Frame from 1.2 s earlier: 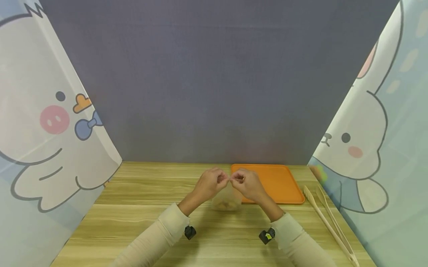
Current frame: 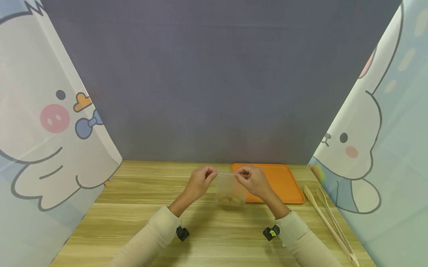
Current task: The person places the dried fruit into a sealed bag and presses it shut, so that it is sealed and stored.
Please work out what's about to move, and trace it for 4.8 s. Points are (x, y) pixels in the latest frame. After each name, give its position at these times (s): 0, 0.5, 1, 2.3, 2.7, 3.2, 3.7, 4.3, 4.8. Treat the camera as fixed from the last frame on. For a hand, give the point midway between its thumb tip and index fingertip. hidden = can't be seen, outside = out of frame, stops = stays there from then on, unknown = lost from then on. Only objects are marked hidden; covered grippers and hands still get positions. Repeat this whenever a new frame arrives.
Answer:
left hand: (216, 177) (219, 177) (221, 178) (213, 175) (213, 176) (215, 194) (221, 204) (218, 211) (218, 196)
right hand: (235, 178) (229, 178) (223, 179) (247, 183) (246, 181) (247, 174) (246, 172) (248, 173) (244, 177)

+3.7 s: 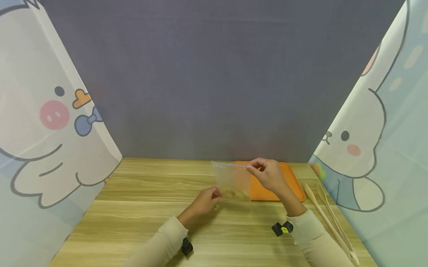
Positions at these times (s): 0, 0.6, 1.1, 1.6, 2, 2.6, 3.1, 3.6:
clear zip bag of dried fruit: (233, 182) (232, 186) (231, 187) (232, 190) (228, 202) (224, 214) (224, 214) (223, 219)
left hand: (222, 202) (219, 209) (219, 194) (215, 179) (212, 189) (210, 203) (210, 197) (209, 202)
right hand: (247, 170) (249, 172) (245, 175) (245, 177) (244, 188) (242, 202) (238, 197) (235, 203)

